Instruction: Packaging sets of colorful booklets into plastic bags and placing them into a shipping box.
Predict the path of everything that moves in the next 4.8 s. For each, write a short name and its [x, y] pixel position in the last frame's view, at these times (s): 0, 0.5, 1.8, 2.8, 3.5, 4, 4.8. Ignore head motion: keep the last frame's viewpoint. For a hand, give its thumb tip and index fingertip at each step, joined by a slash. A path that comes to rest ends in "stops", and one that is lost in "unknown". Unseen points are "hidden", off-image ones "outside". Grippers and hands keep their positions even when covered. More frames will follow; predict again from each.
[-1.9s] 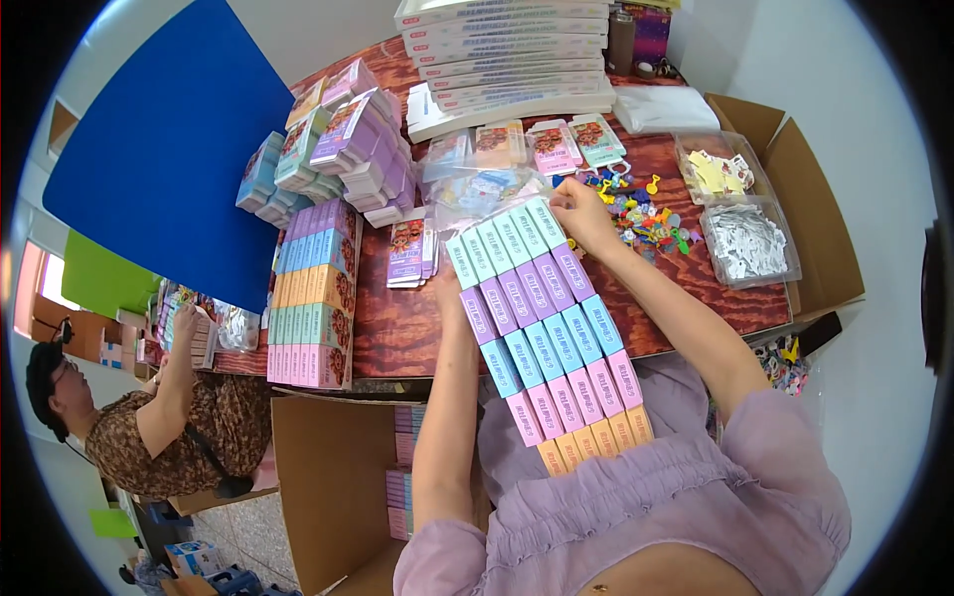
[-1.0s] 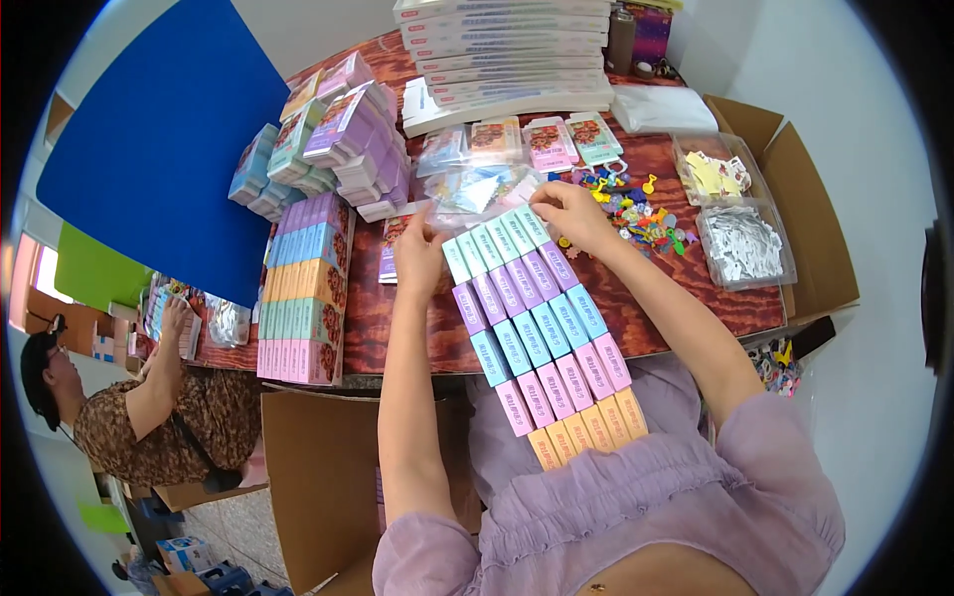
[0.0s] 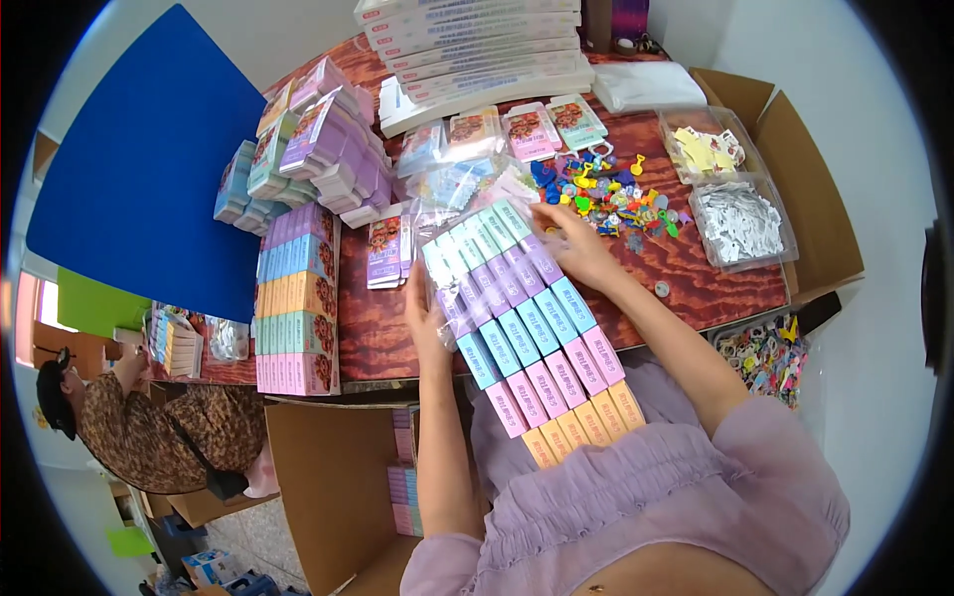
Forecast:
clear plastic bag: [471, 221] [473, 231] [487, 266] [498, 290] [513, 298] [517, 305] [524, 316]
left hand: [442, 287]/[418, 262] [438, 256]/[435, 256] [444, 343]/[441, 333] [480, 352]/[444, 326] [489, 408]/[496, 397] [490, 372]/[474, 356] [494, 395]/[477, 378]
right hand: [542, 237]/[535, 207] [523, 235]/[513, 211] [567, 291]/[555, 280] [579, 302]/[567, 289] [619, 338]/[606, 326] [588, 311]/[584, 287] [608, 341]/[604, 331]

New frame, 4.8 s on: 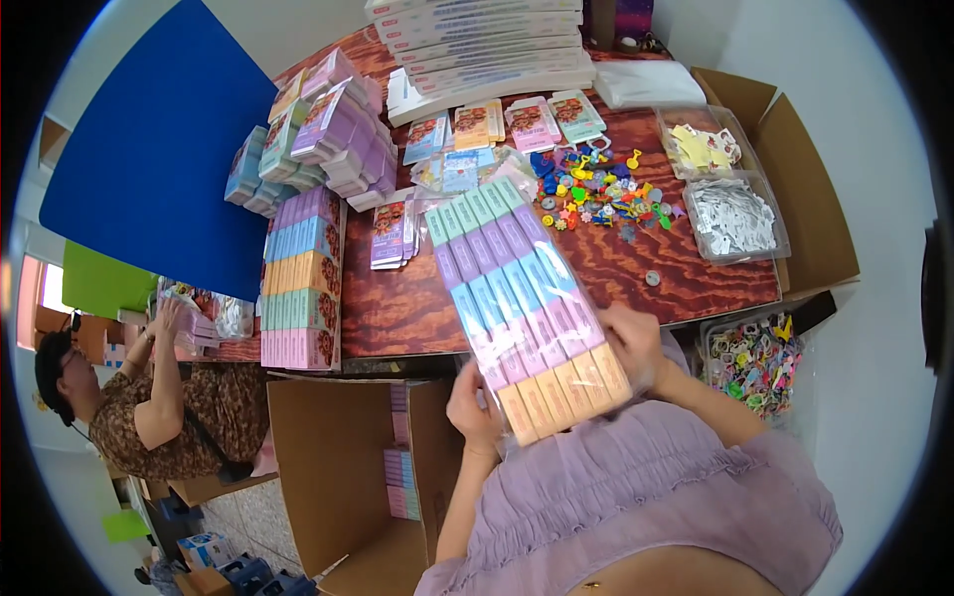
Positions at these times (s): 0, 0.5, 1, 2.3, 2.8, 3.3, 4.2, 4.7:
booklet set with green-to-orange rows: [522, 305] [431, 136] [388, 59] [438, 208] stops
clear plastic bag: [519, 298] [425, 122] [376, 56] [397, 196] [404, 179] [406, 168] [392, 179] [400, 187]
left hand: [489, 374]/[473, 356] [322, 139]/[339, 145] [179, 33]/[202, 30] [186, 114]/[215, 83] [201, 89]/[229, 76] [179, 112]/[201, 101] [164, 124]/[184, 98] [190, 101]/[208, 88]
right hand: [598, 325]/[594, 315] [478, 61]/[482, 75] outside [208, 108]/[196, 99] unknown

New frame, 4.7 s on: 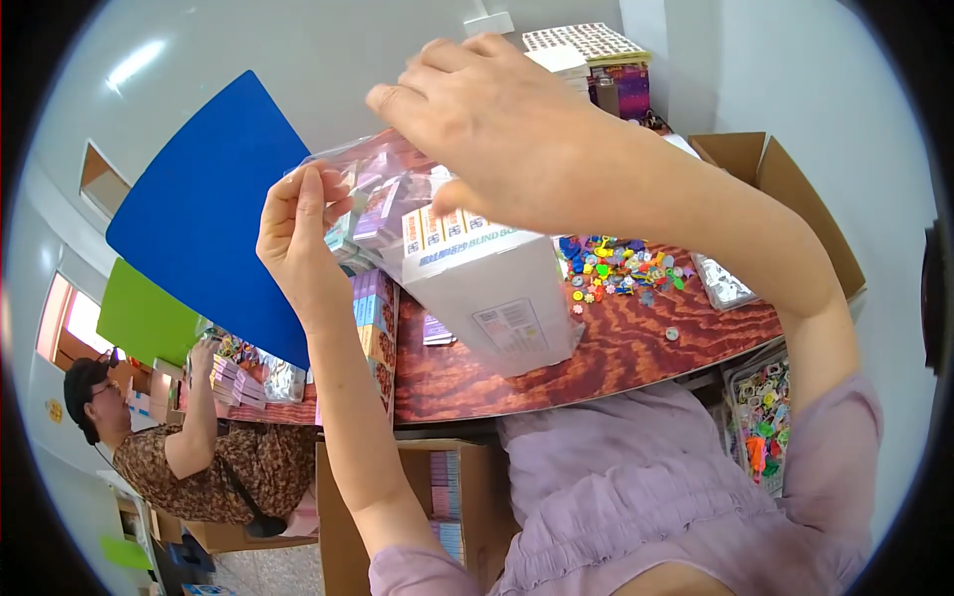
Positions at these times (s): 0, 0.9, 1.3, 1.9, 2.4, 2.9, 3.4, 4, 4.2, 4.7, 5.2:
booklet set with green-to-orange rows: [489, 283] [489, 283] [497, 279] [495, 289] [471, 280] [471, 277] [477, 273] [481, 274] [486, 274] [489, 268] [487, 264]
clear plastic bag: [470, 261] [489, 254] [486, 257] [483, 279] [465, 275] [465, 273] [475, 268] [483, 270] [488, 270] [491, 266] [487, 259]
left hand: [309, 176]/[322, 169] [455, 277]/[437, 215] [465, 247]/[453, 239] [452, 232]/[434, 236] [393, 292]/[387, 282] [425, 319]/[427, 326] [422, 316]/[428, 326] [420, 322]/[427, 335] [417, 318]/[425, 331] [415, 311]/[421, 320] [415, 295]/[426, 310]
right hand: [440, 150]/[414, 107] [412, 79]/[416, 78] [401, 113]/[411, 110] [497, 287]/[495, 270] [515, 300]/[503, 284] [524, 319]/[520, 306] [533, 256]/[554, 239] [540, 228]/[538, 242] [578, 234]/[574, 245] [601, 247]/[594, 267] [563, 202]/[554, 212]

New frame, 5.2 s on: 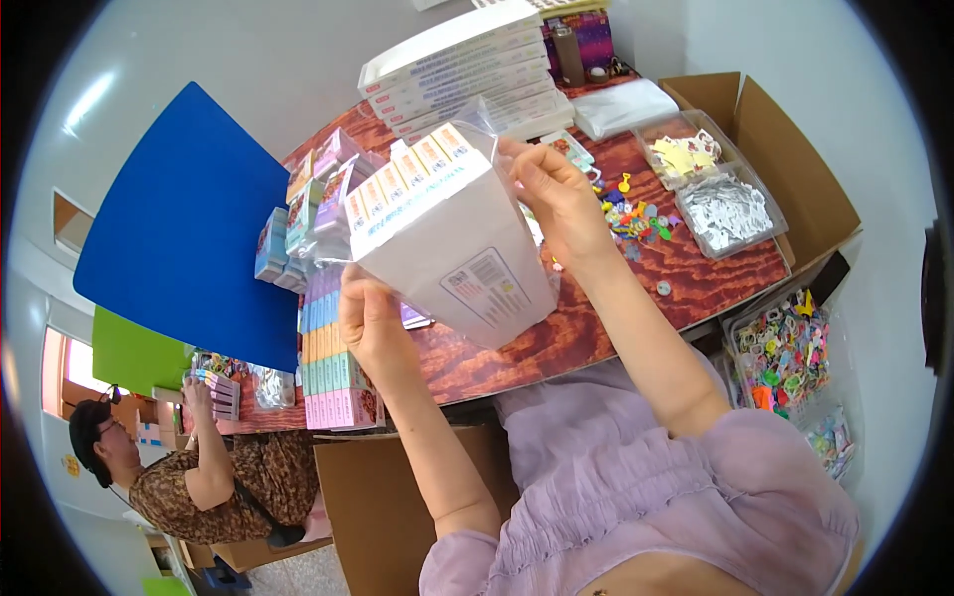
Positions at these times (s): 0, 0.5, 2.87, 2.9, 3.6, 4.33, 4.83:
booklet set with green-to-orange rows: [450, 238] [433, 231] [457, 540] [458, 535] [462, 471] [477, 493] [494, 486]
clear plastic bag: [447, 234] [430, 227] [457, 540] [458, 535] [462, 471] [477, 493] [494, 486]
left hand: [375, 285]/[390, 299] [367, 259]/[357, 245] [416, 571]/[430, 549] [417, 565]/[431, 543] [481, 484]/[469, 480] [482, 509]/[462, 509] [496, 499]/[480, 498]
right hand: [525, 159]/[517, 170] [489, 150]/[477, 157] [402, 518]/[432, 530] [406, 514]/[434, 524] [462, 499]/[469, 488] [479, 481]/[475, 461] [507, 478]/[507, 475]

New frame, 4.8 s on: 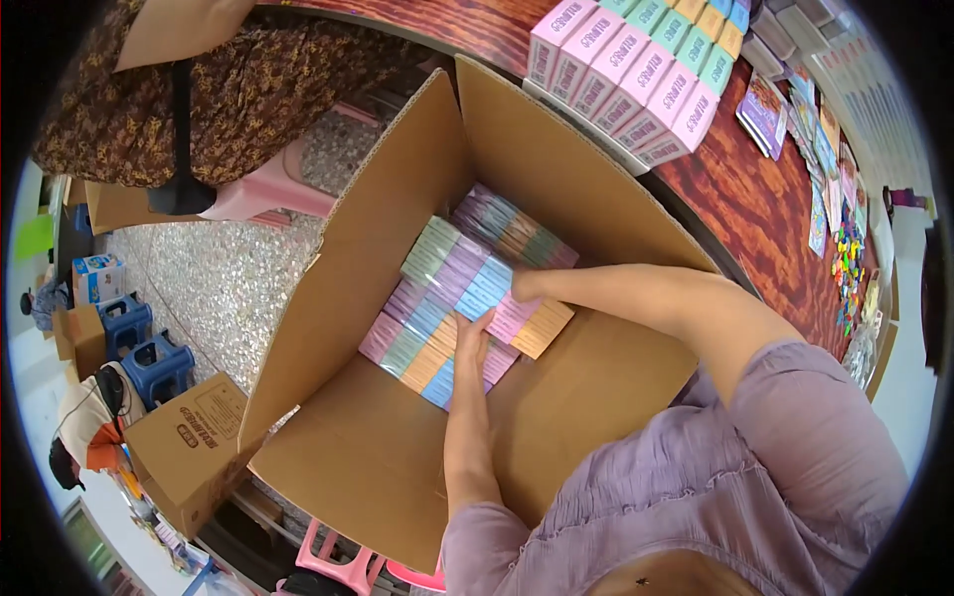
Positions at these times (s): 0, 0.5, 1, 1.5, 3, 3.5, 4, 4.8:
booklet set with green-to-orange rows: [486, 288] [529, 238] [483, 286] [479, 290] [800, 453] stops
clear plastic bag: [486, 288] [529, 238] [483, 286] [479, 290] [800, 453] stops
booklet set with purple-to-pink rows: [648, 45] [648, 45] [648, 45] [648, 45] [870, 259] [849, 278] [836, 264] [845, 268]
left hand: [494, 313]/[468, 289] [502, 266]/[479, 247] [524, 270]/[509, 248] [514, 263]/[510, 246] [814, 293]/[786, 197] [812, 293]/[803, 247] [786, 295]/[766, 258] [784, 292]/[767, 260]
right hand: [513, 295]/[510, 288] [496, 276]/[495, 247] [622, 356]/[610, 337] [598, 385]/[578, 372] [860, 292]/[837, 246] [882, 269]/[875, 264] [866, 239]/[869, 235] [904, 244]/[902, 242]

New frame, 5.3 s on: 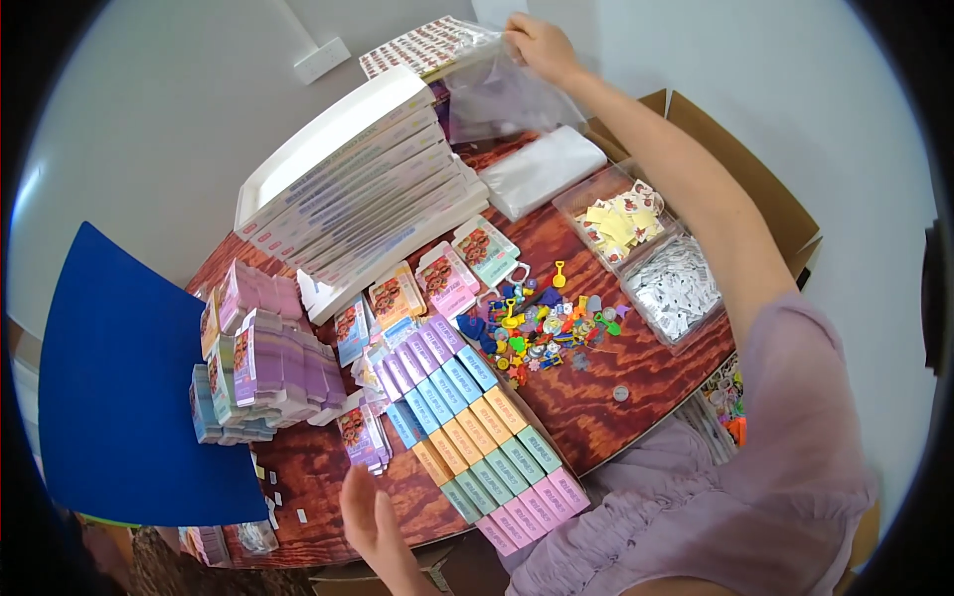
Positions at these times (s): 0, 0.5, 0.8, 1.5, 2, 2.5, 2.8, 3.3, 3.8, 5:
clear plastic bag: [510, 92] [533, 218] [432, 320] [346, 412] [316, 422] [355, 394] [324, 322] [226, 343] [288, 440] [189, 394]
left hand: [383, 494]/[353, 465] [444, 255]/[403, 207] [323, 334]/[329, 322] [189, 422]/[197, 407] [174, 459]/[184, 398] [223, 359]/[170, 330] [237, 333]/[216, 292] unknown
right hand: [505, 34]/[511, 42] [384, 170]/[408, 164] [314, 215]/[307, 201] [207, 382]/[200, 343] [191, 336]/[208, 323] [126, 308]/[152, 309] [70, 271]/[98, 264] [95, 199]/[127, 177] unknown

